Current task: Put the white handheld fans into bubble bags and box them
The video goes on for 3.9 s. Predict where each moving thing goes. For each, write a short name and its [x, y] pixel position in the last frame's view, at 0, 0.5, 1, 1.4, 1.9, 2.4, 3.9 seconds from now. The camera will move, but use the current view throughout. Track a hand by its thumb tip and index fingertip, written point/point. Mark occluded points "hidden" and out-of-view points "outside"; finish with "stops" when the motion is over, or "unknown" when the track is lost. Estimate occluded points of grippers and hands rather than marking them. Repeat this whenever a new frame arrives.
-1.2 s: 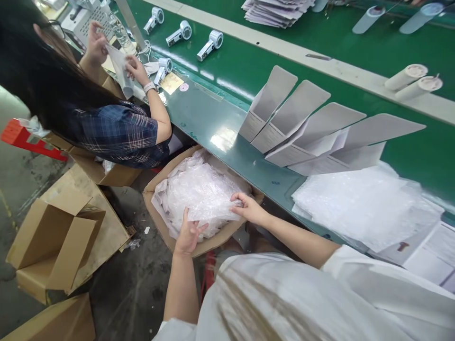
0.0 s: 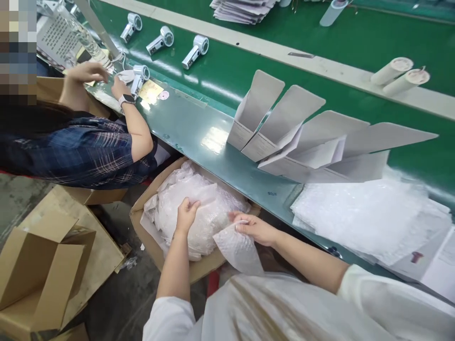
bunch of bubble bags: [238, 248] [247, 257] [254, 240] [268, 286] [272, 288] [260, 283] [244, 262]
left hand: [202, 203]/[199, 204] [222, 193]/[218, 196] [223, 227]/[211, 226] [239, 253]/[248, 250] [237, 262]/[227, 257] [215, 269]/[202, 263] unknown
right hand: [236, 227]/[236, 228] [251, 245]/[243, 232] [269, 216]/[254, 216] [272, 257]/[265, 244] [278, 280]/[266, 262] [268, 275]/[261, 272] [246, 247]/[239, 236]

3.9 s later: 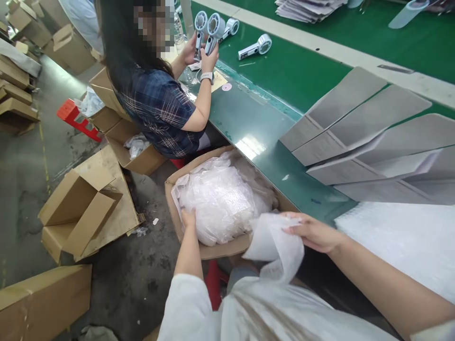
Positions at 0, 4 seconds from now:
bunch of bubble bags: [276, 244] outside
right hand: [283, 230]/[274, 222] outside

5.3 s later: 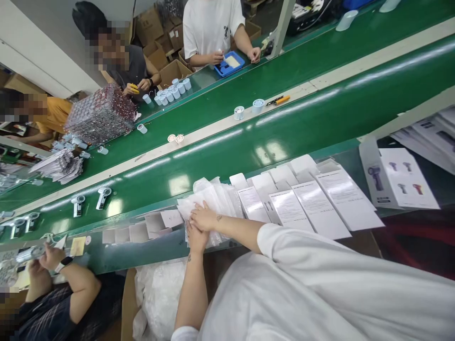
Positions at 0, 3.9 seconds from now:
white handheld fan: [103, 197] [199, 245]

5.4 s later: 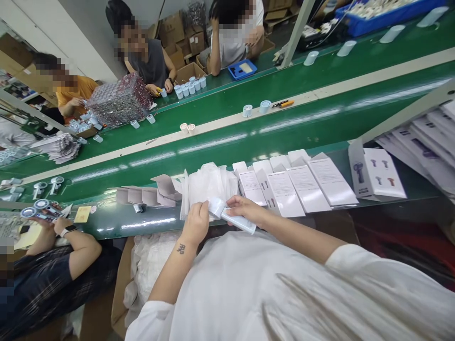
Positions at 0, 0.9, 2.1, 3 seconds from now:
white handheld fan: [230, 215] [236, 227] [169, 189] hidden
single bubble bag: hidden [230, 220] [169, 189] hidden
left hand: [205, 210]/[209, 203] [221, 227]/[225, 227] [156, 201]/[163, 195] [174, 198]/[175, 187]
right hand: [224, 212]/[228, 205] [244, 217]/[257, 219] [176, 195]/[169, 182] [180, 196]/[170, 185]

